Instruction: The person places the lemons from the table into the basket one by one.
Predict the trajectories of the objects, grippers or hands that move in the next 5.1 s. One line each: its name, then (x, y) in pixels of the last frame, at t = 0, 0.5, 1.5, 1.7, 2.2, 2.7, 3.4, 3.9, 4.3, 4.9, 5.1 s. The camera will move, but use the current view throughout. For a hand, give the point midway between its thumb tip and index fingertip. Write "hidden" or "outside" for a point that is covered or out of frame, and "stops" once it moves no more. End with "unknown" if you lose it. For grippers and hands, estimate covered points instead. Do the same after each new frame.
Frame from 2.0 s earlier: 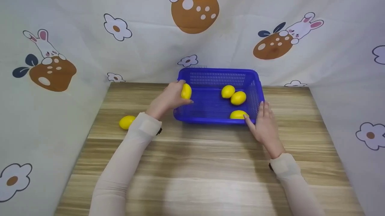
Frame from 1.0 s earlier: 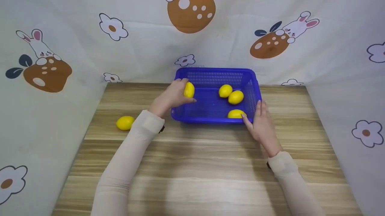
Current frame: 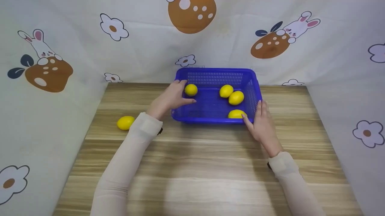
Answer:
left hand: (188, 92) (185, 97) (178, 105) (178, 106) (175, 109) (167, 113) (158, 119) (150, 121) (142, 122) (133, 124) (132, 124)

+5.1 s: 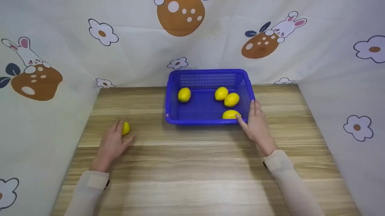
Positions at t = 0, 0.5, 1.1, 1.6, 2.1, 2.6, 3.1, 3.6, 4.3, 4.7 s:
yellow lemon: (122, 128) (122, 128) (123, 128) (123, 128) (123, 127) (123, 127) (124, 127) (127, 126) (131, 124) (134, 124)
left hand: (125, 129) (122, 129) (122, 128) (122, 127) (123, 127) (123, 127) (123, 129) (126, 128) (130, 126) (132, 125)

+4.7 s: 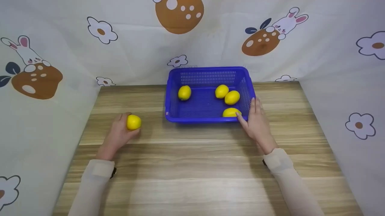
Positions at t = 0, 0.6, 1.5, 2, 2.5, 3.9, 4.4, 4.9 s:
yellow lemon: (134, 122) (134, 120) (141, 115) (145, 112) (146, 111) (155, 102) (157, 99) (162, 97)
left hand: (132, 123) (133, 121) (140, 116) (144, 114) (145, 112) (156, 105) (158, 102) (164, 99)

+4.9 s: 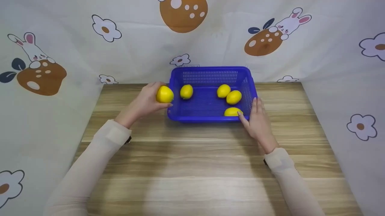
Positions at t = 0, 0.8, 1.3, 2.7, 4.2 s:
yellow lemon: (165, 95) (172, 92) (177, 93) (189, 86) (219, 110)
left hand: (167, 98) (174, 95) (179, 96) (190, 90) (188, 91)

